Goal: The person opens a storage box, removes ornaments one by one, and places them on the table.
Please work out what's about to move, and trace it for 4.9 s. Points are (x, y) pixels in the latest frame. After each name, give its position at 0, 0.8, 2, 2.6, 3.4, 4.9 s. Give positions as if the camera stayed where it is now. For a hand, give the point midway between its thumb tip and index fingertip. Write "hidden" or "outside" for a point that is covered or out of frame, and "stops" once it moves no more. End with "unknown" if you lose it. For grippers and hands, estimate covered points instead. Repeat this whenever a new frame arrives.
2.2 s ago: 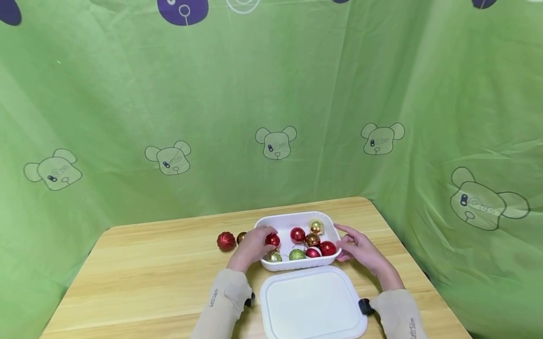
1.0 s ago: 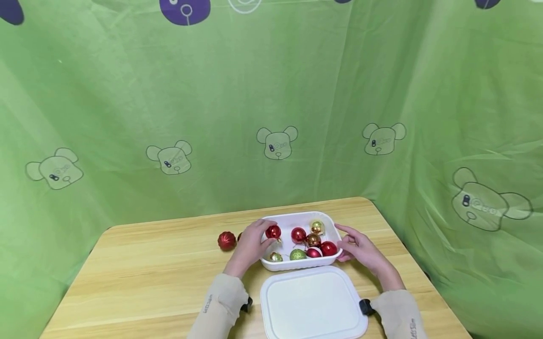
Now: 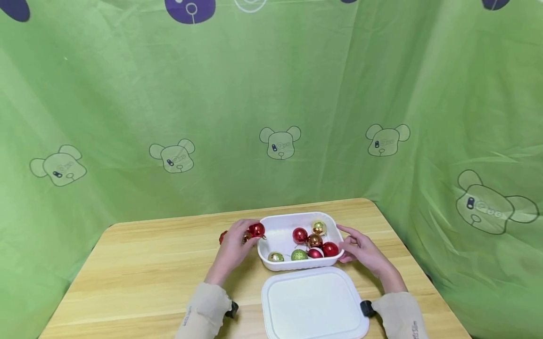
shiny red ball ornament: (256, 231) (228, 233) (210, 238) (207, 241) stops
left hand: (273, 228) (245, 231) (226, 235) (222, 237) stops

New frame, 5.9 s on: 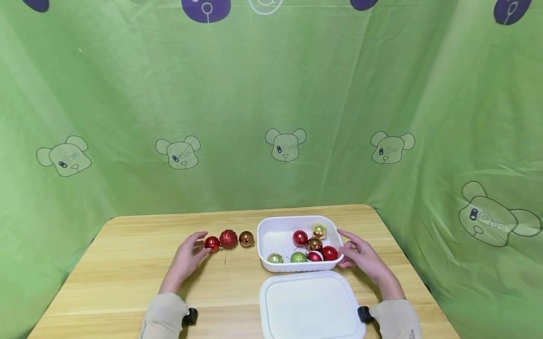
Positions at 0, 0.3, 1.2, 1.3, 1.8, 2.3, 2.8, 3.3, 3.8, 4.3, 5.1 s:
left hand: (223, 239) (222, 240) (223, 240) (224, 240) (247, 236) (284, 243) (292, 247) (296, 252) (297, 253) (298, 253) (302, 253)

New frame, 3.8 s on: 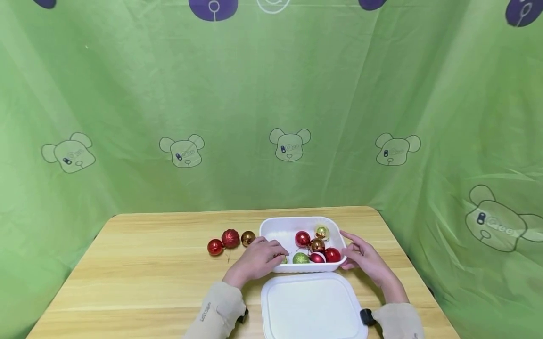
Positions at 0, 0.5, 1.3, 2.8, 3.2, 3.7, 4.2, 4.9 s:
shiny gold ball ornament: (282, 260) (282, 258) (285, 257) (210, 247) (203, 250) stops
left hand: (300, 254) (300, 254) (305, 255) (229, 241) (222, 245) stops

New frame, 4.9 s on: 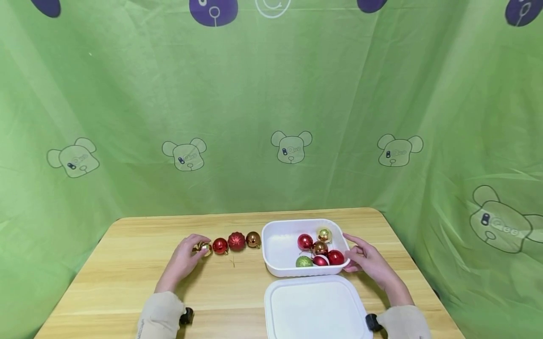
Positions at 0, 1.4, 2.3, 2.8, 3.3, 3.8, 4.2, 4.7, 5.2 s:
left hand: (224, 244) (220, 241) (250, 237) (298, 251) (317, 253) stops

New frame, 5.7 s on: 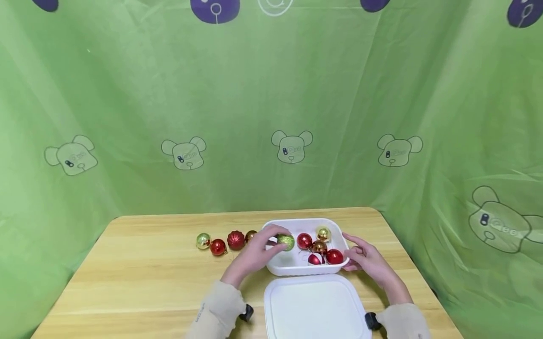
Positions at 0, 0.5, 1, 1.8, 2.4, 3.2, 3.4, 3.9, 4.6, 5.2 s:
green glitter ball ornament: (286, 242) (221, 240) (182, 244) (177, 246) (183, 247) (188, 247) (188, 247) (186, 245) (187, 243) (187, 239)
left hand: (302, 239) (238, 237) (199, 239) (194, 241) (199, 240) (204, 240) (204, 240) (202, 240) stops

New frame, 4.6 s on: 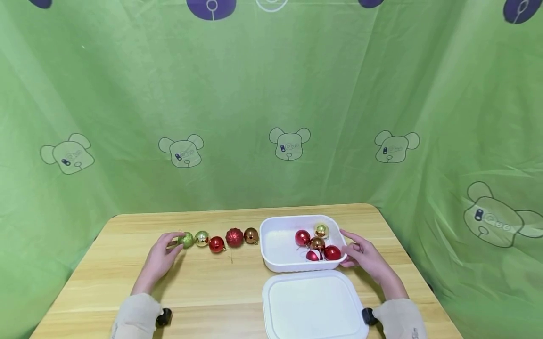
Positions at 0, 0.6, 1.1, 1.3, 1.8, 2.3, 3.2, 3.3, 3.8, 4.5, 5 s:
left hand: (198, 238) (197, 237) (205, 229) (222, 227) (282, 235) (322, 245) (331, 252) (331, 252) (331, 253) (330, 252) (329, 246)

